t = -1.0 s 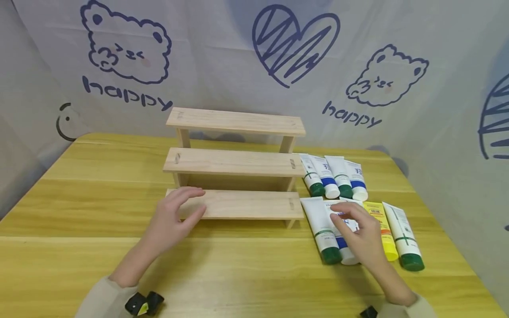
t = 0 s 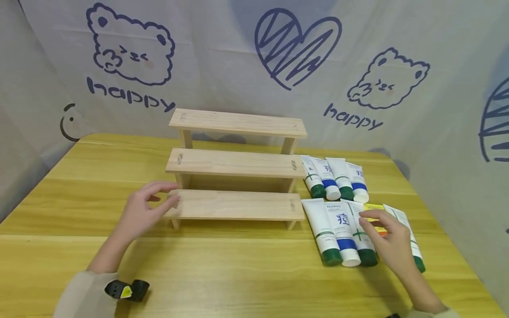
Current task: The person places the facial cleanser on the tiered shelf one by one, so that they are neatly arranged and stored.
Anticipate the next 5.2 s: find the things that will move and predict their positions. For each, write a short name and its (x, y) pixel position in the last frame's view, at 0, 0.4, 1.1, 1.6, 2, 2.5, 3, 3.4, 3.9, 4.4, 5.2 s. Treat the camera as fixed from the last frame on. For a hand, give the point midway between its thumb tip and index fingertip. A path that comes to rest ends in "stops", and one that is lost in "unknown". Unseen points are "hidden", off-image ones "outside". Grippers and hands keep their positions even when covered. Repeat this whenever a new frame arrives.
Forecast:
white cleanser tube with green cap: (406, 237) (406, 237) (406, 237) (406, 237) (406, 237) (403, 239) (404, 239) (405, 237) (410, 230) (411, 221) (393, 206)
right hand: (353, 216) (369, 214) (391, 215) (402, 223) (400, 229) (393, 227) (390, 227) (394, 227) (399, 215) (402, 208) (383, 194)

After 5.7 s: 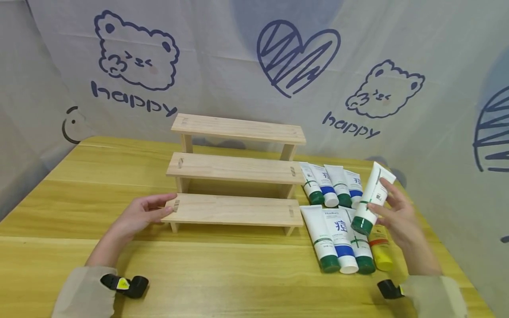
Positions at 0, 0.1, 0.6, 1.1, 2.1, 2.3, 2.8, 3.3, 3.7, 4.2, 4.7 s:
white cleanser tube with green cap: (372, 199) (369, 197) (353, 188) (336, 172) (306, 149) (300, 145) (283, 129) (273, 115) (270, 104) (255, 96) (241, 94)
right hand: (364, 187) (361, 185) (347, 176) (335, 163) (308, 145) (302, 142) (285, 128) (274, 117) (268, 109) (251, 103) (245, 99)

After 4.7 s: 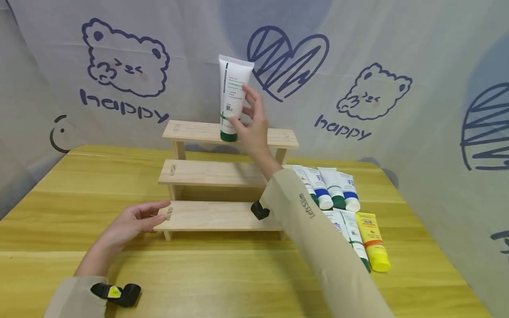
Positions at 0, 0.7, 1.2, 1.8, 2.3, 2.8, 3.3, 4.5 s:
white cleanser tube with green cap: (232, 99) (227, 99) (208, 94) (192, 91) stops
right hand: (236, 104) (232, 119) (214, 118) (201, 115) (209, 122) (235, 128) (252, 141) (292, 176)

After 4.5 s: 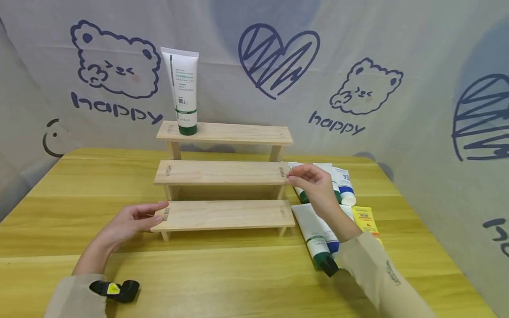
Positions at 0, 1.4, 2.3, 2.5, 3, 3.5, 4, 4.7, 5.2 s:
yellow cleanser tube: (367, 223) (367, 223) (367, 223) (367, 223) (369, 236) (369, 235) (369, 235) (376, 216) (375, 202)
right hand: (286, 173) (341, 211) (368, 221) (369, 222) (360, 222) (359, 223) (359, 224) (365, 204) (363, 192)

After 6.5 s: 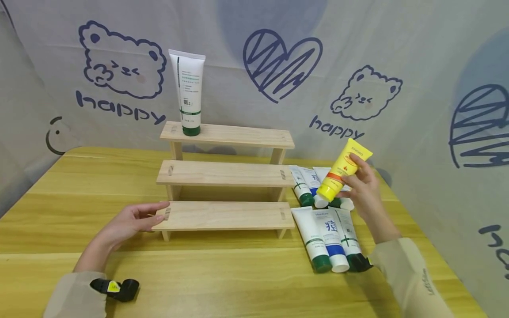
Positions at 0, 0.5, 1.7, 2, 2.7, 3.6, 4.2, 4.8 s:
yellow cleanser tube: (343, 170) (326, 157) (290, 114) (278, 106) (255, 101) (240, 102) (226, 99) (223, 99)
right hand: (340, 163) (325, 153) (291, 115) (277, 108) (252, 105) (243, 113) (230, 113) (231, 116)

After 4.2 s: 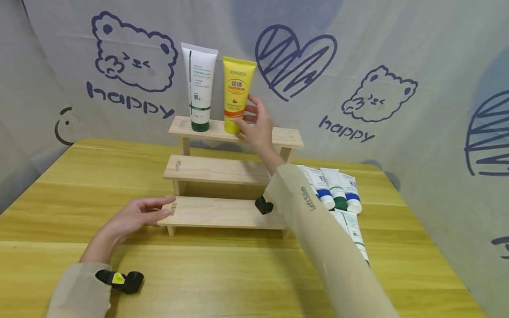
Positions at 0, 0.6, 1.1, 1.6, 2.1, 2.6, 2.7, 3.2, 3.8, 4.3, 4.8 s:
right hand: (240, 110) (241, 112) (254, 120) (264, 129) (276, 138) (287, 150) (289, 153) (307, 169) (332, 189) (343, 204) (351, 217)

